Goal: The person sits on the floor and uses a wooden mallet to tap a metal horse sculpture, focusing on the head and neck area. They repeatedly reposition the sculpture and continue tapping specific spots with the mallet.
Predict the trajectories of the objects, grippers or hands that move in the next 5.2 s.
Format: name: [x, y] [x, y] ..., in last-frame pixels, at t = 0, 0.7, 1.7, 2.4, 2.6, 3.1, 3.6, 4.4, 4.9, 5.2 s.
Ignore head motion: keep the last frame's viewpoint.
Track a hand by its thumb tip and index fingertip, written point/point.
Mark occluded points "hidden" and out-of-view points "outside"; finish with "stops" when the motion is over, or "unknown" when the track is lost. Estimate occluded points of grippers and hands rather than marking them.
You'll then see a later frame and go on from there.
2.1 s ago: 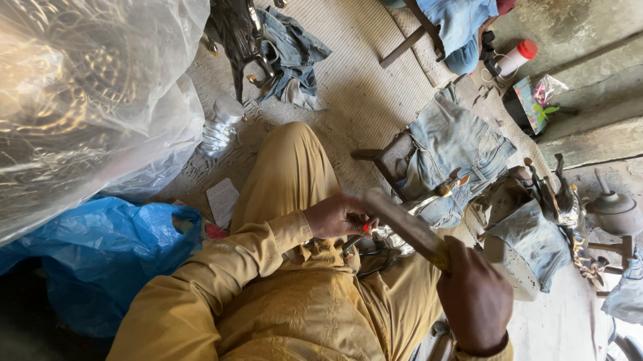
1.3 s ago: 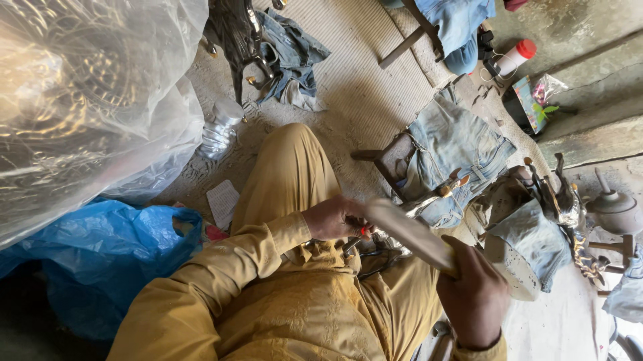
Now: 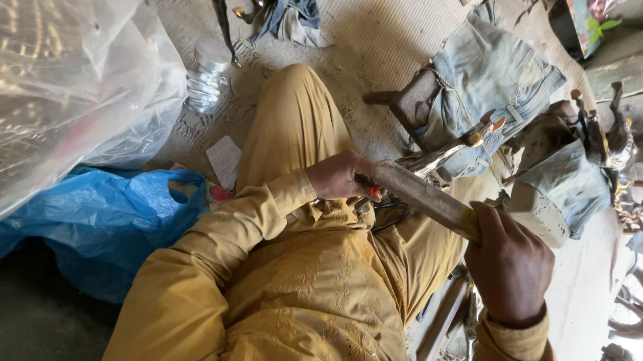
flat mallet with yellow handle: [430, 201] [429, 202] [449, 205] [477, 218] [474, 211] [507, 230] [467, 218] [471, 227] [453, 231] [432, 236]
small chisel with red band: [373, 193] [371, 192] [368, 195] [367, 197] [365, 197] [365, 202] [365, 200] [359, 202] [354, 204] [355, 206]
left hand: [378, 201]/[387, 193] [375, 201]/[382, 193] [373, 204]/[382, 196] [371, 207]/[378, 195] [371, 208]/[378, 199] [368, 210]/[382, 202] [367, 208]/[375, 200] [363, 210]/[370, 205] [360, 212]/[366, 206] [357, 211]/[364, 207]
right hand: [487, 218]/[483, 214] [483, 222]/[480, 220] [490, 232]/[489, 237] [477, 226]/[481, 233] [488, 226]/[492, 226] [480, 229]/[485, 225] [473, 230]/[477, 228] [476, 236]/[472, 229] [473, 241]/[473, 231] [467, 240]/[469, 231]

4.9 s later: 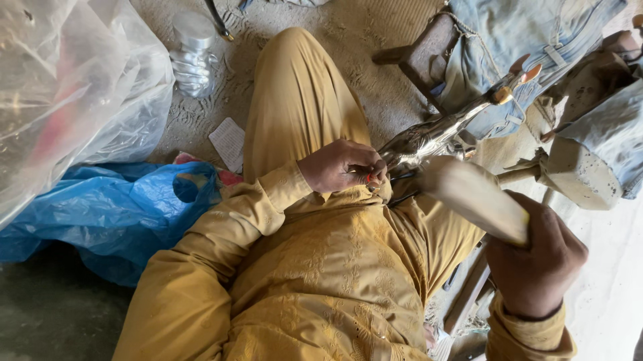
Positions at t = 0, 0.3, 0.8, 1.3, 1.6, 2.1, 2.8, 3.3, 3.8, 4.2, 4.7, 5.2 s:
shiny metal horse sculpture: [424, 144] [424, 144] [424, 144] [432, 152] [442, 166] [461, 178] [604, 231] [520, 181] [506, 155] [504, 140] [487, 166] [469, 153]
flat mallet with yellow handle: [478, 201] [453, 208] [510, 155] [572, 43] [600, 101] [613, 163] [526, 336] [443, 293] [487, 255] [496, 226] [505, 208] [475, 168]
small chisel with red band: [368, 178] [369, 180] [365, 140] [369, 146] [377, 165] [420, 172] outside [604, 99] [553, 76] [490, 92] [462, 158] [430, 160]
left hand: [374, 186]/[381, 180] [371, 185]/[378, 181] [375, 152]/[373, 145] [370, 153]/[373, 159] [379, 169]/[384, 171] [426, 181]/[424, 180] outside [632, 100]/[622, 111] [573, 75]/[563, 91] [499, 99]/[494, 117] [468, 167]/[450, 181] [432, 167]/[431, 184]
right hand: [501, 211]/[501, 200] [494, 211]/[496, 201] [521, 178]/[527, 170] [506, 71]/[508, 51] [518, 114]/[520, 91] [541, 157]/[543, 146] [556, 338]/[582, 351] [415, 234]/[436, 249] [424, 223]/[425, 211] [440, 193]/[445, 185] [486, 185]/[473, 163] [449, 170]/[442, 163]

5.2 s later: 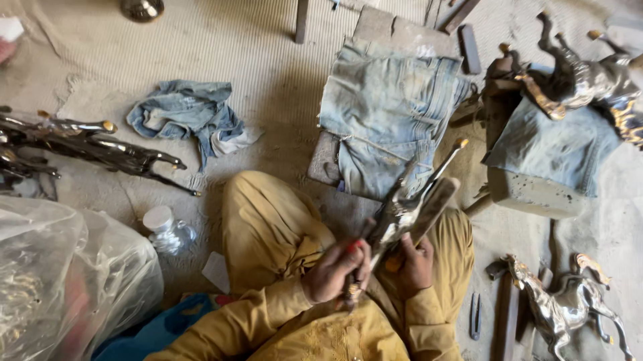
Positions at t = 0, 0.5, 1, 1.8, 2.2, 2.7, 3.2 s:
shiny metal horse sculpture: [392, 223] [401, 226] [403, 228] [368, 245] [362, 219] [367, 213] [367, 213]
flat mallet with yellow handle: [426, 219] [440, 229] [445, 233] [402, 223] [401, 216] [443, 235] [442, 194]
small chisel with red band: [356, 244] [365, 230] [380, 270] [358, 277] [341, 217] [350, 221] [361, 222]
left hand: [355, 252]/[369, 261] [368, 239]/[382, 246] [390, 276]/[403, 268] [357, 284]/[375, 298] [339, 229]/[355, 238] [362, 226]/[359, 216] [374, 231]/[371, 208]
right hand: [403, 229]/[397, 223] [417, 243]/[416, 242] [417, 242]/[413, 244] [387, 242]/[375, 233] [383, 219]/[375, 221] [410, 244]/[415, 240] [436, 220]/[451, 210]

